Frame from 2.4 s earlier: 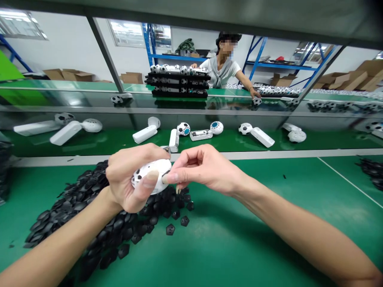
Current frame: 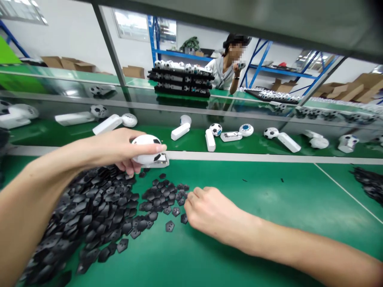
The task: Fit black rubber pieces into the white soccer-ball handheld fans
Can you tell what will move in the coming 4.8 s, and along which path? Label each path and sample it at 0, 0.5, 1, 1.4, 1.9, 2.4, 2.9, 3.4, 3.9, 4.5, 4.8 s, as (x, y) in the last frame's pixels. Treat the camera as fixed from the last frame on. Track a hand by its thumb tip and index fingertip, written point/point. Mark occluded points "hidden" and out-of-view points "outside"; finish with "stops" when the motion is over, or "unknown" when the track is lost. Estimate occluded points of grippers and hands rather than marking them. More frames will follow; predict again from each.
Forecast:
white soccer-ball handheld fan: (150, 151) (157, 142) (165, 132) (172, 123) (171, 130) (160, 118) (158, 116) (153, 122) (182, 140) (185, 157) (185, 163)
black pentagon rubber piece: hidden (178, 156) (186, 142) (179, 147) hidden hidden hidden hidden hidden hidden hidden
right hand: (196, 207)/(196, 217) (189, 165)/(176, 163) (183, 143)/(186, 149) (172, 148)/(184, 151) (186, 150)/(175, 154) (191, 173)/(189, 177) (191, 197)/(196, 200) (199, 197)/(195, 207) (178, 154)/(180, 161) (168, 175)/(173, 164) (165, 182)/(168, 175)

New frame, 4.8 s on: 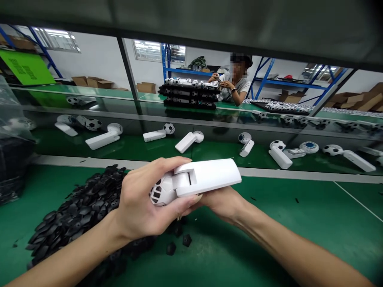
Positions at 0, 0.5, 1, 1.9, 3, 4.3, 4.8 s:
white soccer-ball handheld fan: (190, 180) (195, 177) (177, 159) (201, 180) (181, 155) stops
white soccer-ball handheld fan: (104, 137) (104, 137) (104, 137) (104, 137) (149, 129) (164, 167) (165, 170)
black pentagon rubber piece: hidden hidden hidden hidden hidden (182, 174) (180, 160)
left hand: (196, 190)/(193, 168) (191, 178)/(187, 159) (159, 143)/(176, 146) (185, 175)/(191, 160) (154, 117)/(153, 121) (176, 156)/(169, 151) (178, 162)/(173, 150)
right hand: (170, 201)/(174, 192) (163, 203)/(175, 188) (170, 201)/(189, 184) (169, 207)/(166, 184) (195, 189)/(191, 193) (176, 175)/(177, 181) (179, 165)/(179, 163)

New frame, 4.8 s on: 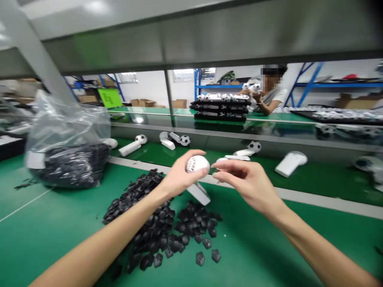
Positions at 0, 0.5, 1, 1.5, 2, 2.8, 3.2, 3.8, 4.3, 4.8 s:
white soccer-ball handheld fan: (198, 177) (201, 181) (201, 180) (199, 181) (198, 180) (202, 190) (209, 204) (208, 213) (208, 219) (209, 212)
black pentagon rubber piece: (214, 169) (209, 178) (208, 176) hidden hidden hidden hidden hidden hidden hidden
black pentagon rubber piece: hidden hidden hidden hidden hidden (221, 185) (211, 191) (208, 196) (205, 199) hidden
left hand: (211, 171)/(205, 159) (211, 164)/(207, 168) (219, 180)/(206, 166) (216, 178)/(206, 168) (213, 175)/(205, 164) (211, 165)/(205, 169) (214, 166)/(208, 177) (213, 163)/(206, 176) (208, 164)/(205, 178) (220, 167)/(210, 179)
right hand: (213, 174)/(213, 172) (203, 182)/(211, 181) (207, 176)/(207, 180) (207, 181)/(203, 187) (224, 211)/(223, 211) (218, 185)/(220, 190) (213, 189)/(219, 196) (209, 196)/(214, 203) (207, 200)/(213, 208) (202, 203)/(210, 210)

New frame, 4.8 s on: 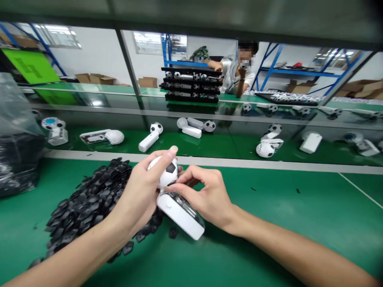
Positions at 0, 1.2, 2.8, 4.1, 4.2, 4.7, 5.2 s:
white soccer-ball handheld fan: (174, 195) hidden (153, 162) (159, 198) (158, 193) (161, 154) (157, 153)
right hand: (166, 187)/(175, 192) (183, 174)/(186, 176) (187, 151)/(190, 151) (169, 214)/(185, 182) (165, 207)/(186, 180) (185, 188)/(188, 189) (187, 204)/(191, 206)

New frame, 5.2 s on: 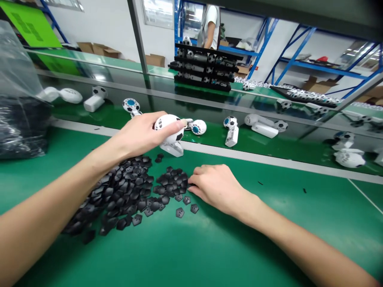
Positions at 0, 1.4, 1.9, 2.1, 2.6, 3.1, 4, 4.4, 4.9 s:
white soccer-ball handheld fan: (170, 133) (182, 123) (186, 120) (185, 126) (176, 121) (178, 117) (188, 133) (195, 140) (195, 161)
black pentagon rubber piece: hidden (204, 144) (196, 147) hidden hidden hidden hidden hidden hidden
black pentagon rubber piece: hidden hidden hidden hidden (196, 183) (195, 182) (200, 152) (192, 160) hidden
left hand: (187, 121)/(171, 134) (187, 122)/(188, 126) (189, 134)/(197, 135) (202, 147)/(197, 139) (189, 131)/(183, 130) (189, 128)/(186, 117) (183, 125)/(187, 122) (189, 143)/(191, 127) (196, 164)/(218, 138)
right hand: (193, 187)/(196, 190) (202, 142)/(203, 146) (195, 144)/(202, 151) (193, 149)/(197, 155) (203, 170)/(200, 175) (198, 183)/(195, 182) (194, 155)/(199, 155) (185, 159)/(192, 164) (185, 179)/(183, 165)

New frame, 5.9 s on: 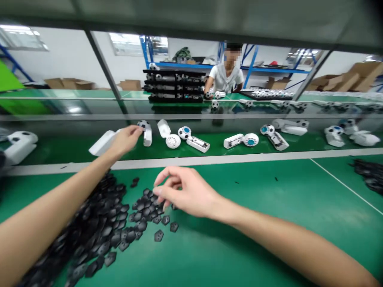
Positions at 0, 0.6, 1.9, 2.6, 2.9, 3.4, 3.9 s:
white soccer-ball handheld fan: (104, 142) (110, 123) (149, 170) (141, 176) (142, 178) (106, 162) (107, 160)
black pentagon rubber piece: hidden (176, 206) (170, 160) hidden hidden hidden hidden
left hand: (147, 129)/(143, 130) (122, 114)/(115, 119) (153, 145)/(163, 154) (171, 159)/(164, 154) (174, 161)/(165, 154) (131, 122)/(131, 129) (121, 131)/(132, 132)
right hand: (153, 192)/(156, 189) (181, 206)/(181, 207) (163, 168)/(175, 162) (161, 180)/(185, 164) (155, 182)/(187, 164) (177, 221)/(181, 219) (188, 227)/(187, 243)

